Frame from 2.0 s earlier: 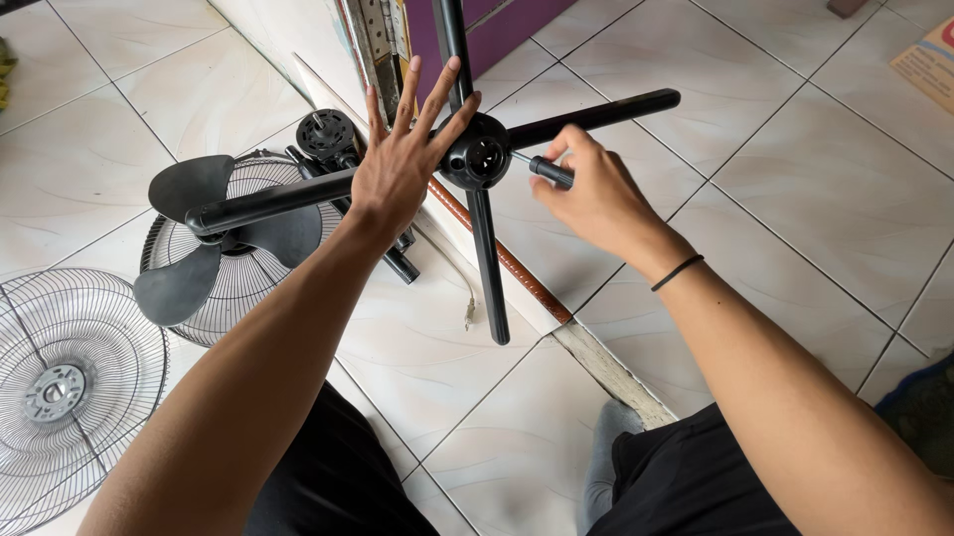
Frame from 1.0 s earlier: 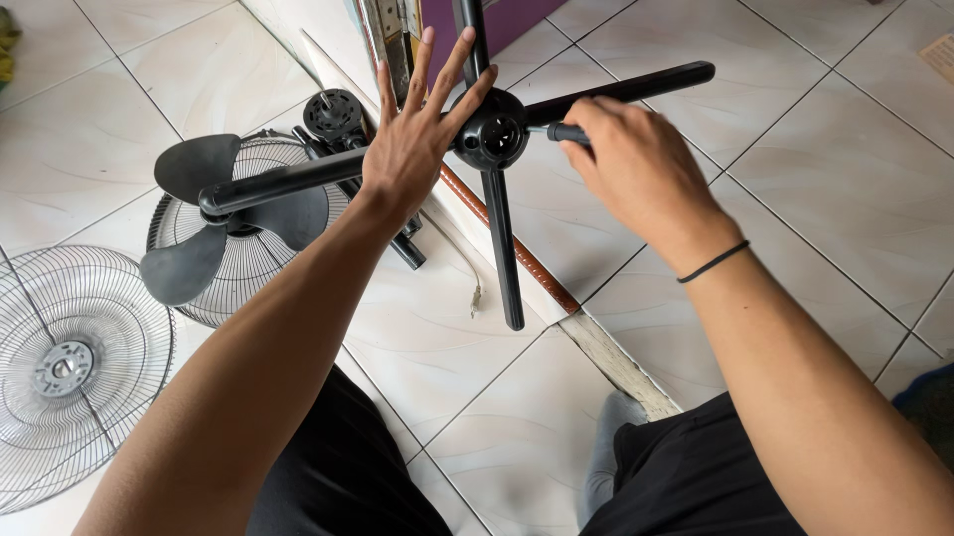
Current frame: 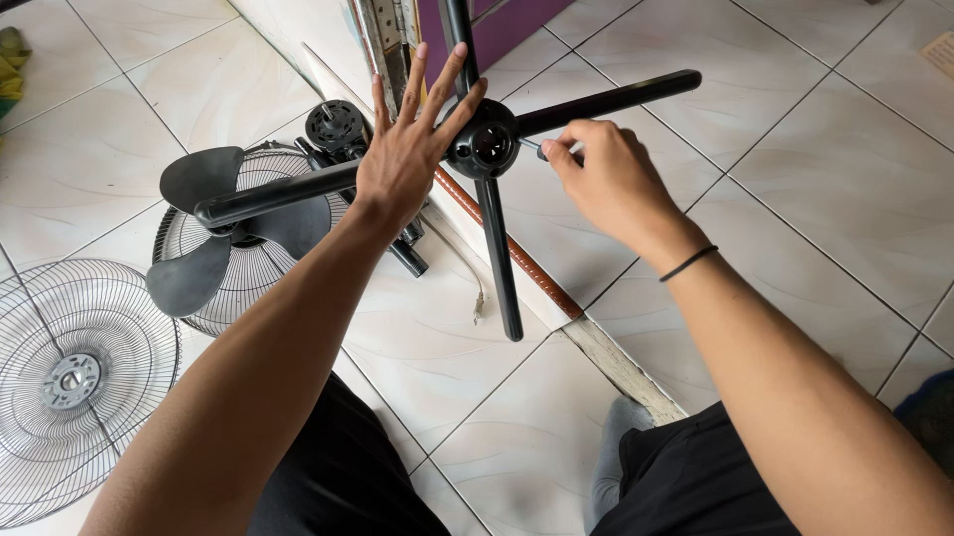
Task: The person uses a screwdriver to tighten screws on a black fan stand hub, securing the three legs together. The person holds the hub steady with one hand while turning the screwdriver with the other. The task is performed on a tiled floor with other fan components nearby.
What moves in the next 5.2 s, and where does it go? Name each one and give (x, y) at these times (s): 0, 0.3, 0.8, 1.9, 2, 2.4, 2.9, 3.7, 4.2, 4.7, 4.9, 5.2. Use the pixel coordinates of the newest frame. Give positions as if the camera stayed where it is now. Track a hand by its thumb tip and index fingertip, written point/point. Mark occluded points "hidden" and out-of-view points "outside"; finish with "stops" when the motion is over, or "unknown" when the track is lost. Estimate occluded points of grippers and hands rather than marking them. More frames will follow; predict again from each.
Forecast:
black cross-shaped fan stand: (484, 140) (487, 143) (489, 145) (496, 147) (499, 146) (504, 149) (503, 156) (493, 167) (503, 154) (494, 158) (491, 152) (487, 147)
black-handled screwdriver: (555, 153) (553, 155) (558, 157) (570, 156) (572, 154) (575, 156) (567, 158) (560, 174) (574, 159) (566, 164) (564, 161) (566, 153)
left hand: (390, 137)/(487, 85) (389, 139)/(492, 91) (391, 140)/(495, 92) (404, 132)/(506, 85) (406, 152)/(486, 103) (441, 145)/(497, 93) (436, 152)/(498, 97) (424, 157)/(492, 105) (429, 155)/(493, 96) (414, 147)/(503, 101) (399, 137)/(498, 91) (399, 134)/(493, 86)
right hand: (552, 156)/(567, 163) (562, 170)/(556, 151) (555, 167)/(560, 153) (563, 162)/(576, 157) (567, 162)/(577, 158) (569, 163)/(576, 154) (568, 166)/(563, 146) (549, 178)/(551, 168) (566, 171)/(559, 150) (560, 174)/(567, 158) (548, 171)/(558, 146) (556, 161)/(566, 148)

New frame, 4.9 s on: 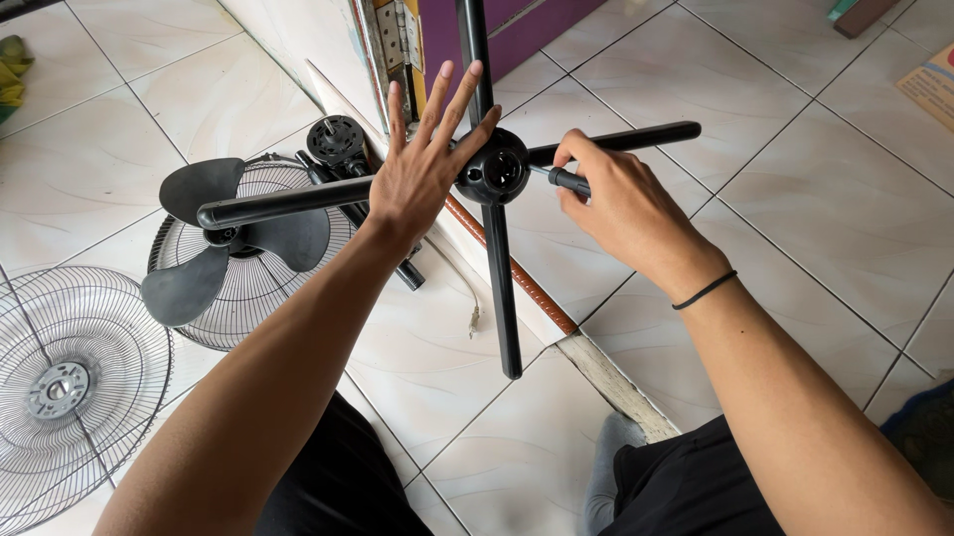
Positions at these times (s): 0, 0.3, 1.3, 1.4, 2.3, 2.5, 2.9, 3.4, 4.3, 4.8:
right hand: (551, 188)/(561, 164) (558, 178)/(568, 166) (546, 180)/(553, 155) (557, 182)/(572, 185) (566, 173)/(579, 175) (564, 172)/(575, 169) (565, 177)/(581, 162) (575, 187)/(588, 177) (573, 184)/(592, 196) (573, 186)/(585, 179)

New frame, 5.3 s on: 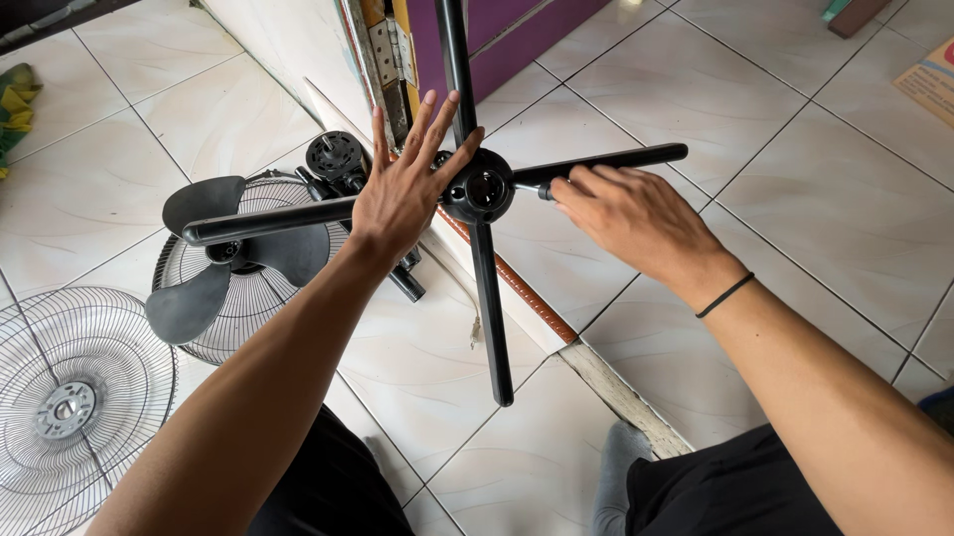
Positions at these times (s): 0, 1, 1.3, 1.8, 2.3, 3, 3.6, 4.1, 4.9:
black-handled screwdriver: (556, 192) (567, 191) (567, 185) (576, 191) (565, 181) (563, 182) (565, 181) (564, 184) (562, 189)
right hand: (558, 208)/(564, 191) (564, 195)/(571, 191) (565, 199)/(575, 182) (579, 192)/(585, 192) (562, 185)/(570, 185) (558, 185)/(568, 190) (559, 194)/(580, 183) (559, 197)/(570, 187) (558, 201)/(574, 201)

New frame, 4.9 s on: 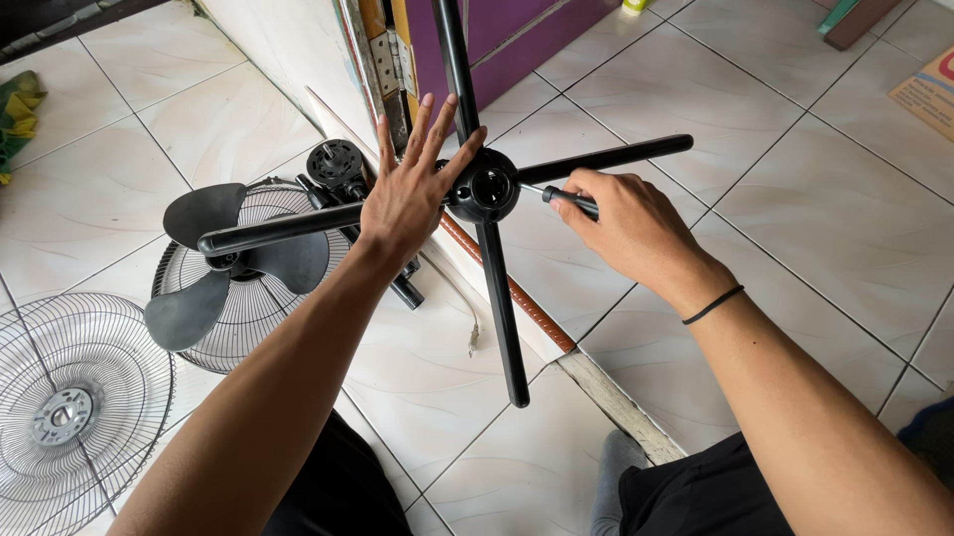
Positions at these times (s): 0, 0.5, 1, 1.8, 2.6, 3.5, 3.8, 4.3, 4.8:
right hand: (558, 210)/(574, 210) (549, 208)/(568, 197) (557, 202)/(572, 184) (559, 207)/(572, 204) (557, 206)/(567, 200) (553, 198)/(573, 192) (561, 204)/(571, 192) (545, 200)/(551, 182) (552, 185)/(557, 182)

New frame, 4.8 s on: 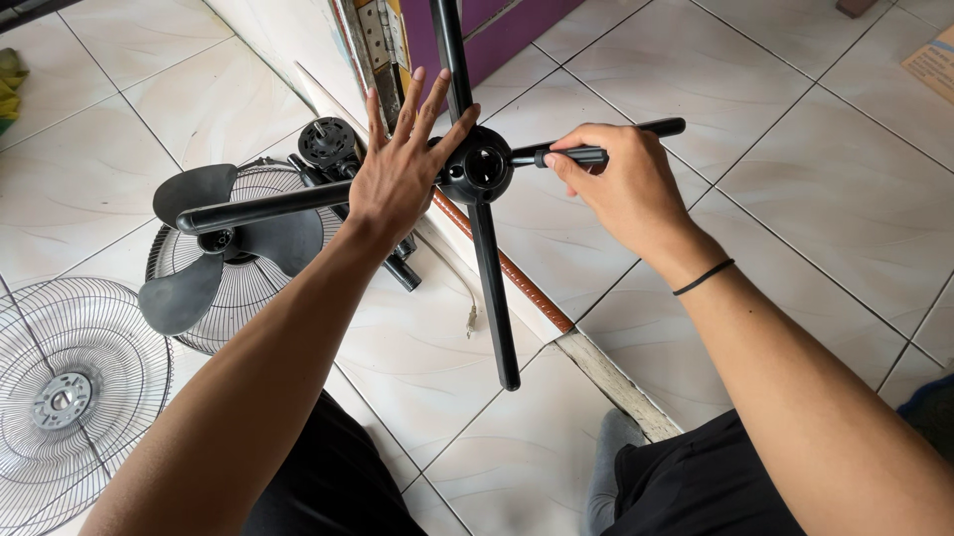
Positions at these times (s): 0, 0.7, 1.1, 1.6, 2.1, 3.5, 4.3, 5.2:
black-handled screwdriver: (559, 156) (557, 162) (560, 167) (560, 171) (562, 174) (568, 171) stops
right hand: (549, 160)/(555, 157) (551, 163)/(571, 166) (561, 169)/(580, 182) (555, 188)/(579, 168) (557, 173)/(573, 196) (563, 165)/(576, 188) (561, 170)/(574, 187) (562, 164)/(572, 178)

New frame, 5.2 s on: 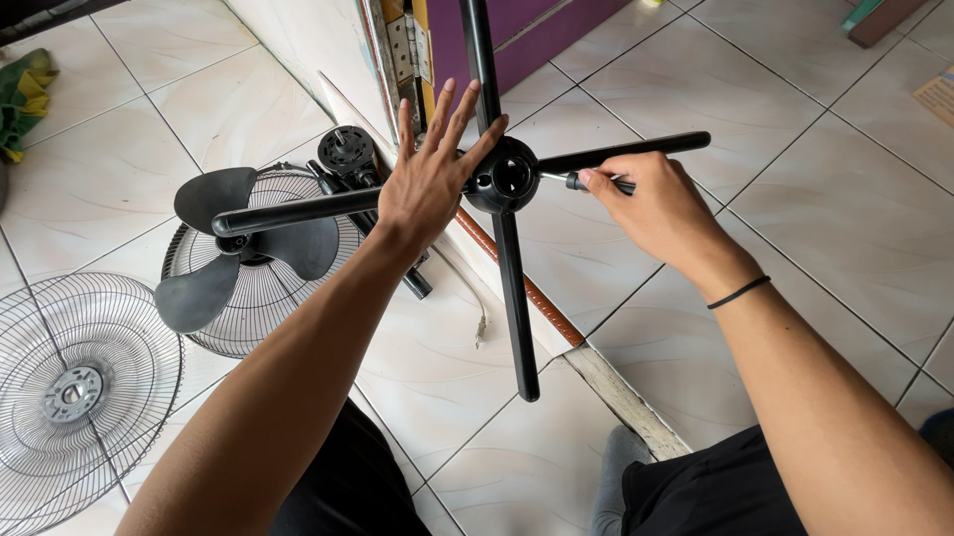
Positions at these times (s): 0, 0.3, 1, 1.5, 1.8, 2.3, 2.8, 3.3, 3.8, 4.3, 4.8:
right hand: (580, 178)/(588, 191) (573, 178)/(582, 189) (588, 175)/(593, 175) (581, 188)/(596, 181) (590, 183)/(604, 196) (576, 175)/(594, 168) (583, 171)/(601, 187) (578, 172)/(590, 192) (570, 195)/(590, 177) (575, 195)/(585, 174) (578, 187)/(589, 181)

